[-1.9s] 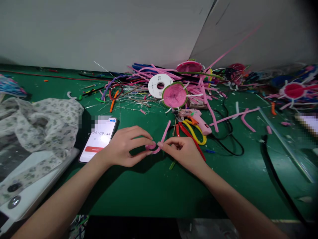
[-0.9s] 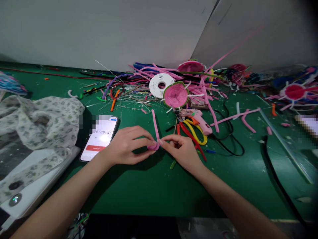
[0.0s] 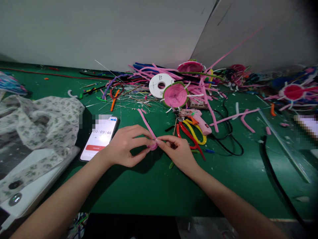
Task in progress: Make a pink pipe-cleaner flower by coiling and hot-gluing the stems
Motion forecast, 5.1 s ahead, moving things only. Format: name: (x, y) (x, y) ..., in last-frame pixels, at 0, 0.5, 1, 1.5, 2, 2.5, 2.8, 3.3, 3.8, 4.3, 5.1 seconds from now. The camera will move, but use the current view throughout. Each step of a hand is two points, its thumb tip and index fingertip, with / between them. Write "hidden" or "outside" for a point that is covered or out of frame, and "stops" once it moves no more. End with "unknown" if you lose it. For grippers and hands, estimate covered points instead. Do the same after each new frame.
right hand: (157, 142)/(155, 141) (156, 141)/(155, 143) (158, 149)/(152, 142) (160, 150)/(152, 142) (159, 149)/(155, 126) (183, 134)/(182, 118) (199, 119)/(204, 117) (265, 111)/(276, 113) (181, 123)/(174, 118) (160, 144)/(154, 137) (175, 126)/(168, 122)

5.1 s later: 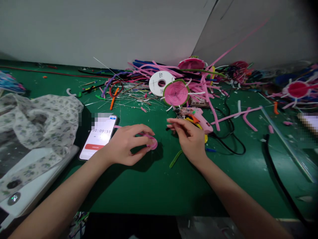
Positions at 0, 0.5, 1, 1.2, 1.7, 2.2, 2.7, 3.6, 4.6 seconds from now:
right hand: (175, 125)/(168, 120) (178, 126)/(172, 118) (164, 138)/(161, 134) (168, 129)/(167, 131) (180, 119)/(183, 111) (182, 116)/(181, 113) (171, 126)/(170, 124) (171, 125)/(173, 115) (152, 155)/(162, 150)

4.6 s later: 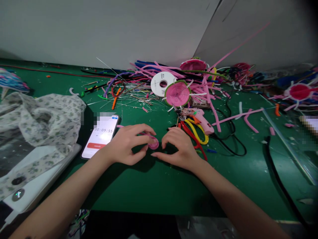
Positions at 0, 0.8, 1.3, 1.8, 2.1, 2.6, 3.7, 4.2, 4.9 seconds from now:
pink pipe-cleaner coil with a loose tail: (154, 143) (157, 141) (160, 138) (160, 138) (159, 139) (161, 138) (157, 138) (157, 135) (159, 132)
left hand: (146, 147)/(154, 146) (143, 138)/(158, 139) (143, 137)/(160, 137) (143, 138)/(159, 137) (147, 140)/(159, 137) (143, 127)/(150, 128) (152, 136)/(154, 133) (151, 135)/(155, 134) (152, 137)/(160, 133)
right hand: (154, 155)/(163, 150) (164, 141)/(163, 143) (167, 136)/(164, 134) (158, 142)/(158, 131) (159, 141)/(157, 136) (161, 139)/(159, 137) (159, 141)/(156, 127) (160, 137)/(159, 126) (163, 135)/(163, 123)

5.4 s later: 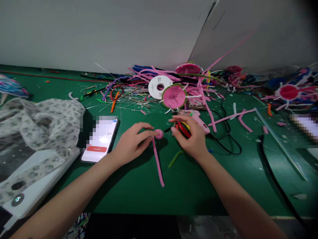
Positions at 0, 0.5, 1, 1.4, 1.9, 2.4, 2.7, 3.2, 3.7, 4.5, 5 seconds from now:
pink hot glue gun: (197, 118) (196, 117) (214, 118) (197, 145) (191, 151) (187, 154) (185, 156) (185, 157) (184, 157) (192, 159) (201, 127)
right hand: (173, 128)/(173, 118) (189, 122)/(198, 120) (197, 126)/(218, 121) (184, 150)/(196, 147) (183, 154)/(190, 156) (181, 155)/(188, 160) (182, 155)/(185, 155) (183, 155)/(186, 154) (183, 156)/(184, 154) (187, 158)/(193, 162) (196, 134)/(208, 128)

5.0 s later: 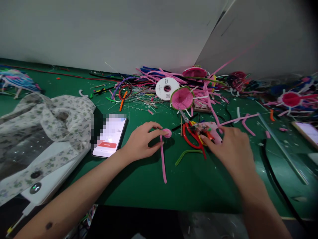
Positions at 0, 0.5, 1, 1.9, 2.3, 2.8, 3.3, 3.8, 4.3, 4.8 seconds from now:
left hand: (162, 141)/(168, 134) (162, 141)/(168, 134) (162, 141)/(168, 135) (162, 138)/(166, 136) (161, 138)/(165, 136) (162, 138)/(166, 135) (161, 138)/(165, 137) (162, 138)/(165, 137) (162, 138)/(165, 136) (158, 132)/(164, 127)
right hand: (202, 135)/(214, 130) (171, 156)/(171, 161) (186, 152)/(178, 148) (192, 138)/(181, 138) (190, 132)/(185, 133) (180, 133)/(177, 128) (174, 128)/(168, 123) (173, 131)/(170, 126) (169, 137)/(165, 131) (169, 137)/(165, 132)

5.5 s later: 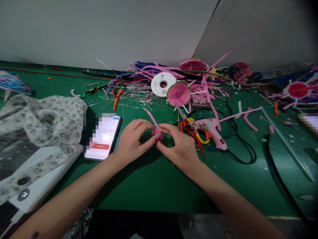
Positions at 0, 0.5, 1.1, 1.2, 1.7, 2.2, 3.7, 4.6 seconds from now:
left hand: (157, 135)/(156, 131) (150, 135)/(158, 130) (150, 137)/(161, 133) (151, 137)/(160, 133) (154, 140)/(159, 134) (158, 140)/(160, 133) (155, 141)/(157, 135) (157, 141)/(158, 136)
right hand: (160, 138)/(158, 126) (158, 135)/(160, 125) (158, 139)/(159, 127) (157, 140)/(158, 127) (165, 139)/(157, 129) (165, 139)/(158, 130) (165, 141)/(158, 128) (156, 148)/(158, 136)

